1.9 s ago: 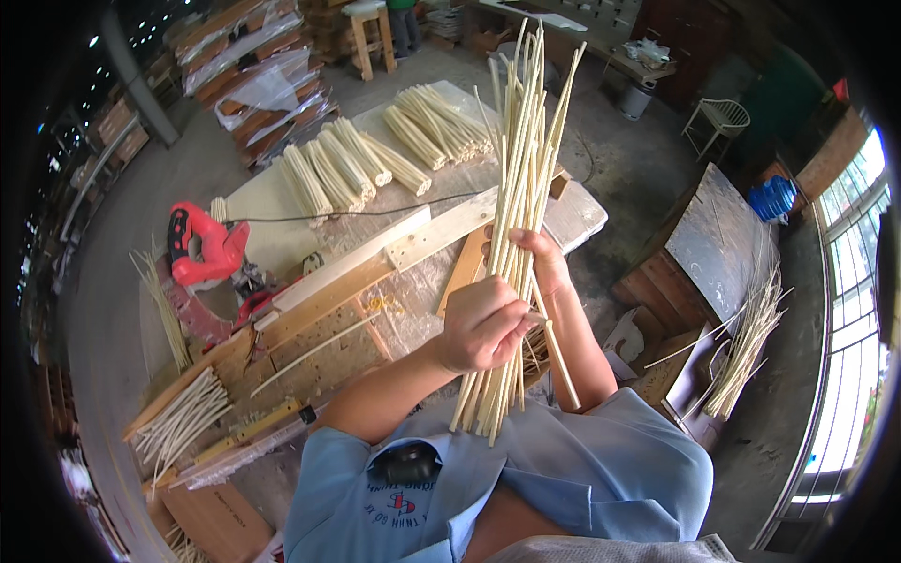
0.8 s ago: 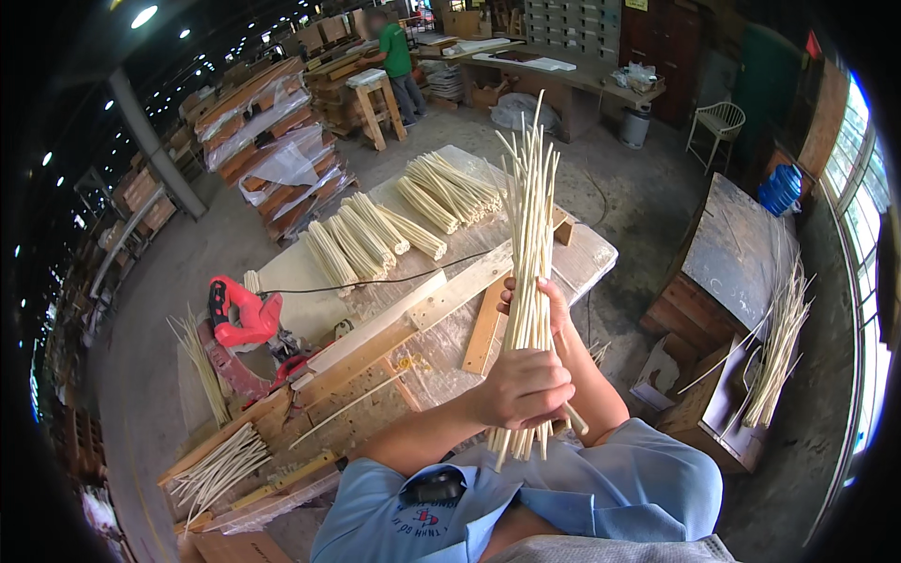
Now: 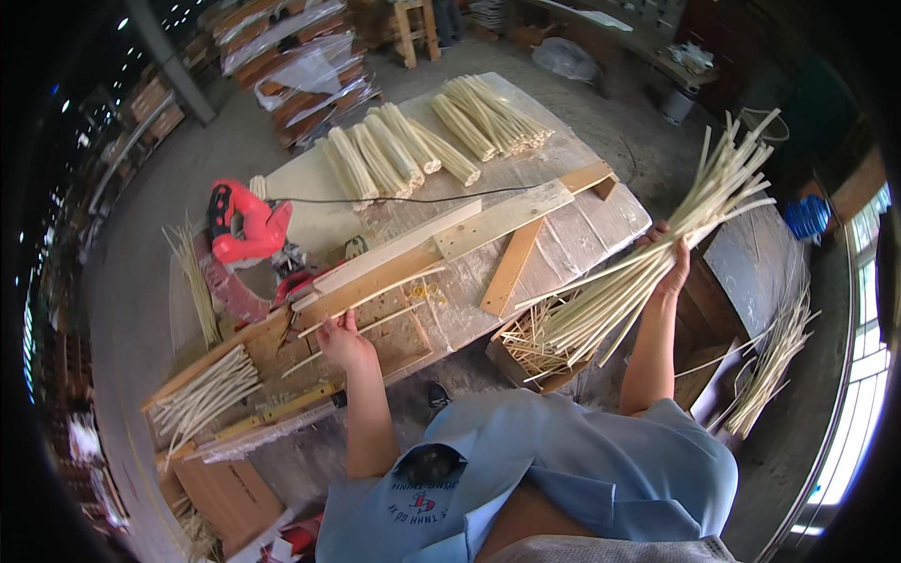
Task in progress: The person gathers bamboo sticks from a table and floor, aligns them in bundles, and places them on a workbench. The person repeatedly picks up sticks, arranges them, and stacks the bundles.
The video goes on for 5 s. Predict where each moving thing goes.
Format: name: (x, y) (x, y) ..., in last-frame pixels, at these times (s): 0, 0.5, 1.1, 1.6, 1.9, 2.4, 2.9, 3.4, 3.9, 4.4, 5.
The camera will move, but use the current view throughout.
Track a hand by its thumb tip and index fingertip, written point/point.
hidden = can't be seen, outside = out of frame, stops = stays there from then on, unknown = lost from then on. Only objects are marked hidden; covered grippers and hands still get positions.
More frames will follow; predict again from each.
bundle of long bamboo sticks: (655, 256) (679, 266) (695, 299) (675, 282) (632, 260) (401, 223) (235, 236) (162, 319) (185, 399) (203, 405) (194, 416)
single bamboo stick: (369, 297) (363, 273) (516, 291) (607, 312) hidden hidden hidden hidden hidden hidden hidden
left hand: (317, 313)/(322, 309) (333, 281)/(335, 284) (474, 280)/(474, 283) (619, 333)/(613, 300) (613, 367)/(590, 305) (394, 409)/(348, 374) (258, 387)/(215, 359) (248, 375)/(231, 363) (220, 385)/(225, 380) (233, 383)/(253, 383) (222, 406)/(242, 420)
right hand: (683, 237)/(661, 224) (706, 253)/(692, 222) (704, 296)/(697, 280) (679, 293)/(670, 278) (618, 286)/(616, 271) (338, 403)/(326, 352) (207, 406)/(196, 377) (204, 400)/(190, 379) (208, 415)/(205, 394) (204, 412)/(192, 387) (187, 403)/(187, 398)

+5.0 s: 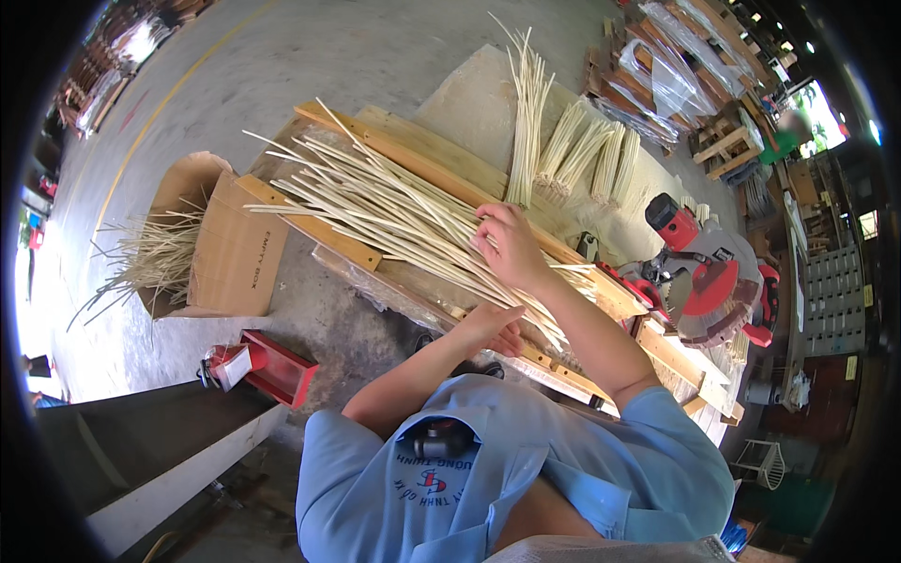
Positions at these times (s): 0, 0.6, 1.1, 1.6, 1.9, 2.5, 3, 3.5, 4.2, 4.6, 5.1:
single bamboo stick: (605, 338) (605, 338) (605, 338) (611, 371) (608, 368) (601, 354) (598, 297) (599, 302) (589, 287) (535, 259) hidden
single bamboo stick: hidden (644, 340) (672, 356) (664, 356) (672, 361) (643, 358) (664, 320) (652, 323) (637, 303) (571, 255) hidden
left hand: (524, 305)/(516, 332) (516, 283)/(516, 294) (592, 340)/(586, 345) (608, 369)/(610, 362) (612, 363)/(612, 360) (622, 355)/(627, 351) (684, 336)/(677, 330) (674, 344)/(671, 339) (661, 328)/(661, 324) (586, 244)/(589, 243) (424, 257)/(433, 257)
right hand: (475, 241)/(483, 237) (607, 331)/(611, 324) (665, 362)/(670, 353) (661, 360)/(664, 354) (669, 359)/(673, 354) (642, 368)/(642, 361) (651, 360)/(644, 359) (616, 360)/(609, 352) (603, 348)/(597, 340) (607, 330)/(599, 325) (571, 293)/(568, 286)

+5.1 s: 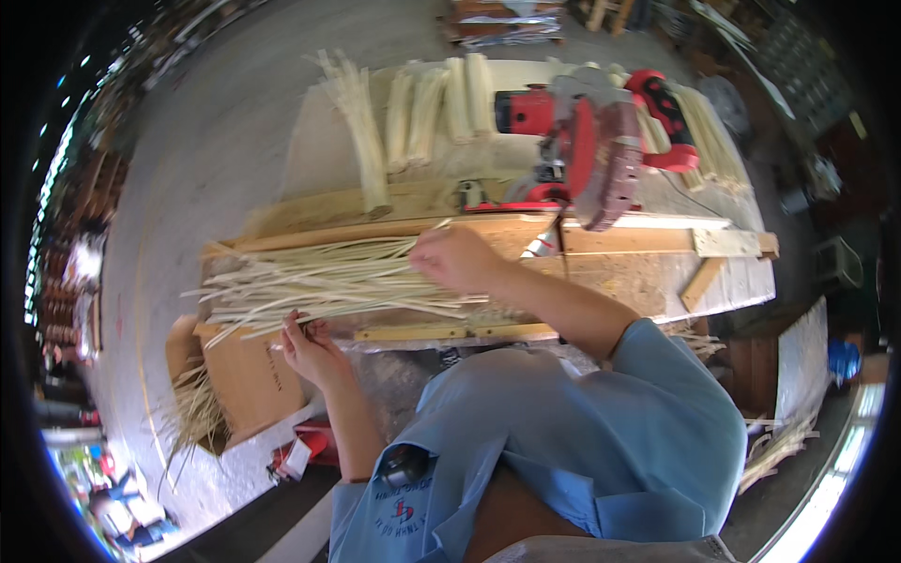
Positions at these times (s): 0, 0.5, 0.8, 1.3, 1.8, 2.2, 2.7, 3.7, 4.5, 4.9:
single bamboo stick: hidden (551, 262) (598, 250) (629, 234) (626, 229) (625, 236) (627, 252) (623, 254) (621, 240) (615, 249)
left hand: (285, 320)/(295, 314) (490, 251)/(498, 251) (545, 252)/(556, 259) (587, 285)/(591, 290) (596, 282)/(598, 287) (595, 285)/(595, 290) (584, 291)/(585, 296) (583, 295)/(582, 299) (563, 271)/(562, 264) (568, 275)/(563, 270)
right hand: (419, 266)/(418, 260) (558, 271)/(561, 262) (612, 260)/(613, 252) (639, 240)/(640, 237) (634, 235)/(637, 235) (640, 243)/(639, 235) (643, 260)/(642, 248) (640, 256)/(641, 248) (660, 250)/(675, 233) (668, 288)/(684, 284)

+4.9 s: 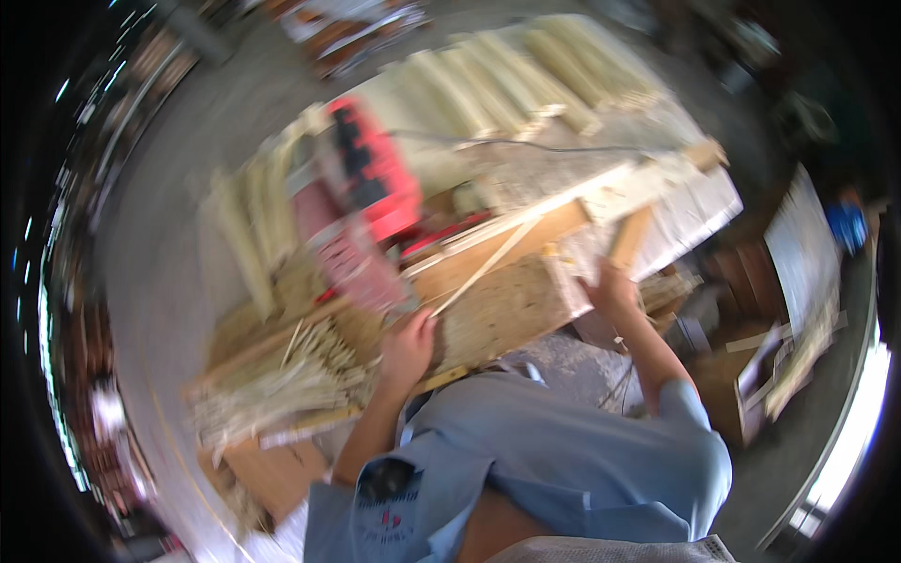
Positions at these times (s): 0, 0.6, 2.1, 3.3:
single bamboo stick: (481, 270) (303, 342) hidden hidden
left hand: (431, 324)/(429, 318) (264, 385)/(262, 378) (617, 394)/(613, 394) (727, 339)/(719, 337)
right hand: (573, 278)/(597, 262) (552, 296)/(553, 286) (644, 466)/(639, 467) (766, 383)/(766, 393)

